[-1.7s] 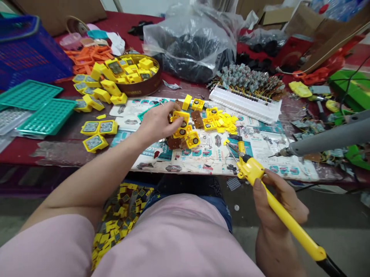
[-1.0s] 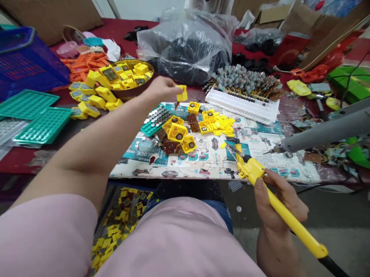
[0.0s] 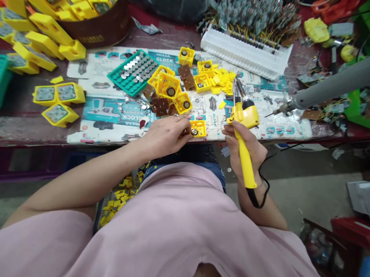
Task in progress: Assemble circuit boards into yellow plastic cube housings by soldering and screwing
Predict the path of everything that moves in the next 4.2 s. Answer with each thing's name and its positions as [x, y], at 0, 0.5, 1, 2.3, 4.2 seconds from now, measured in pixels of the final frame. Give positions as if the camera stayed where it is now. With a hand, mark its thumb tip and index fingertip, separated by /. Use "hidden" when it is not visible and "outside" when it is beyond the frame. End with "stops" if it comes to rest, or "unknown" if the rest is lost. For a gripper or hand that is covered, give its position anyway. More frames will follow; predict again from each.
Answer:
yellow soldering iron: [244, 142] [212, 134] [221, 137] [210, 134] [264, 172]
left hand: [189, 134]/[186, 132] [191, 128]/[195, 126] [191, 128]/[191, 128] [185, 131]/[189, 131] [191, 126]/[189, 124]
right hand: [226, 139]/[232, 120] [192, 141]/[203, 123] [197, 146]/[206, 130] [189, 142]/[197, 123] [244, 159]/[258, 139]

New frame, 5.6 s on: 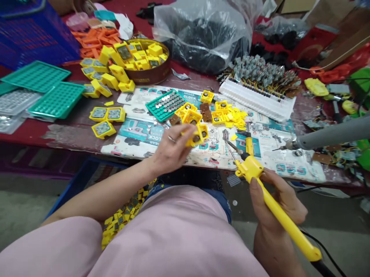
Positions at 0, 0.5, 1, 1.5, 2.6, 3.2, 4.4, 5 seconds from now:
yellow soldering iron: [266, 194] [273, 187] [290, 191] [255, 178] [239, 160] [236, 163] hidden [261, 198]
yellow cube housing with circuit board: [199, 135] [190, 130] [181, 126] [172, 122] stops
yellow cube housing with circuit board: [219, 118] [219, 114] [228, 133] [207, 160] [214, 155] [210, 169] [216, 153] [215, 153]
left hand: [190, 144]/[199, 126] [214, 116]/[210, 113] [221, 139]/[224, 125] [199, 161]/[199, 160] [214, 165]/[212, 152] [205, 167]/[207, 167] [212, 147]/[207, 146] [213, 147]/[207, 146]
right hand: [249, 180]/[262, 171] [257, 171]/[271, 163] [275, 179]/[298, 168] [236, 171]/[247, 152] [219, 165]/[228, 148] [217, 167]/[223, 151] unknown

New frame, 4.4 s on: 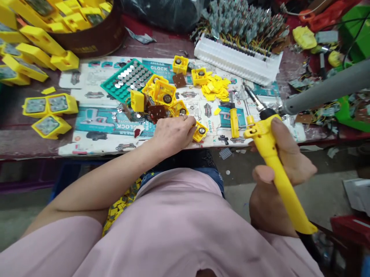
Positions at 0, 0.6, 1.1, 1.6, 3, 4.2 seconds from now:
yellow soldering iron: hidden [245, 172] [235, 175] hidden [274, 159] [236, 155]
yellow cube housing with circuit board: [199, 132] [198, 132] [199, 132] [204, 135] [139, 99] [139, 99]
yellow cube housing with circuit board: [180, 65] [180, 65] [180, 65] [180, 65] [204, 52] [197, 136]
left hand: [194, 127]/[189, 126] [194, 127]/[189, 127] [193, 127]/[188, 128] [198, 144]/[205, 125] [186, 60]/[186, 46] [191, 132]/[186, 128]

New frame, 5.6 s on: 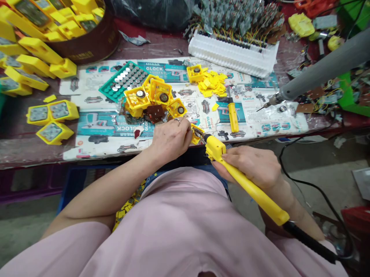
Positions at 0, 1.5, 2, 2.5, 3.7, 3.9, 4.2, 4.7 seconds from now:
yellow soldering iron: [237, 174] [258, 152] [273, 134] hidden [215, 136] [210, 141] [219, 143] [247, 175]
yellow cube housing with circuit board: [195, 136] [116, 94] hidden hidden [118, 92] stops
yellow cube housing with circuit board: [195, 73] [195, 73] [196, 96] [198, 122] [197, 136] [195, 138] [192, 138] [194, 135]
left hand: [188, 130]/[184, 130] [118, 87]/[115, 70] unknown
right hand: [215, 163]/[222, 164] [240, 141]/[256, 130] [248, 137]/[266, 125] unknown

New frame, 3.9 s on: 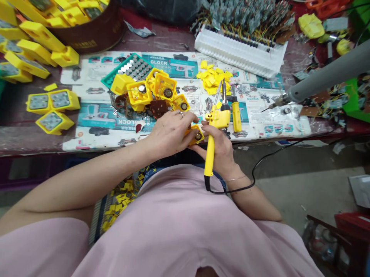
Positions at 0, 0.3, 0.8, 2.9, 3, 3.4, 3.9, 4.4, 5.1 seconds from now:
yellow soldering iron: [212, 138] [221, 141] [253, 172] hidden hidden [290, 81] [289, 88] stops
yellow-handled screwdriver: [236, 115] [236, 115] [236, 115] [236, 115] [236, 115] [236, 115] [236, 115] [236, 115] [262, 130]
yellow cube housing with circuit board: [197, 135] [194, 135] [196, 132] [176, 121] [172, 114] [174, 123] [176, 121] [182, 133] [186, 135]
left hand: [194, 130]/[193, 123] [186, 131]/[186, 128] [186, 127]/[185, 127] [168, 111]/[175, 119] [158, 101]/[174, 116] [160, 108]/[174, 119] [164, 115]/[182, 121] [183, 142]/[183, 115] [186, 144]/[182, 129]
right hand: [191, 146]/[200, 127] [197, 144]/[204, 131] [232, 161]/[250, 140] unknown

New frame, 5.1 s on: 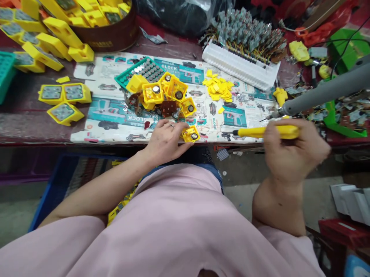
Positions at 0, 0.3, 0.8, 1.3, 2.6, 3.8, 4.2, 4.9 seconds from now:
yellow-handled screwdriver: [261, 132] [248, 134] [213, 157] [205, 167] [240, 147] [272, 185] [216, 123] [206, 108]
yellow cube housing with circuit board: [191, 135] [191, 136] [193, 136] [192, 135] [192, 135] [215, 163] [184, 149] [160, 145]
left hand: [191, 143]/[188, 129] [193, 144]/[189, 129] [195, 143]/[188, 134] [193, 143]/[188, 134] [193, 141]/[190, 127] [220, 163]/[217, 154] [181, 147]/[189, 140] [152, 145]/[168, 137]
right hand: [270, 125]/[270, 125] [232, 132]/[233, 129] [204, 152]/[201, 149] [195, 157]/[194, 155] [230, 140]/[231, 139] [249, 165]/[252, 166] [207, 124]/[207, 119] [195, 116]/[197, 117]

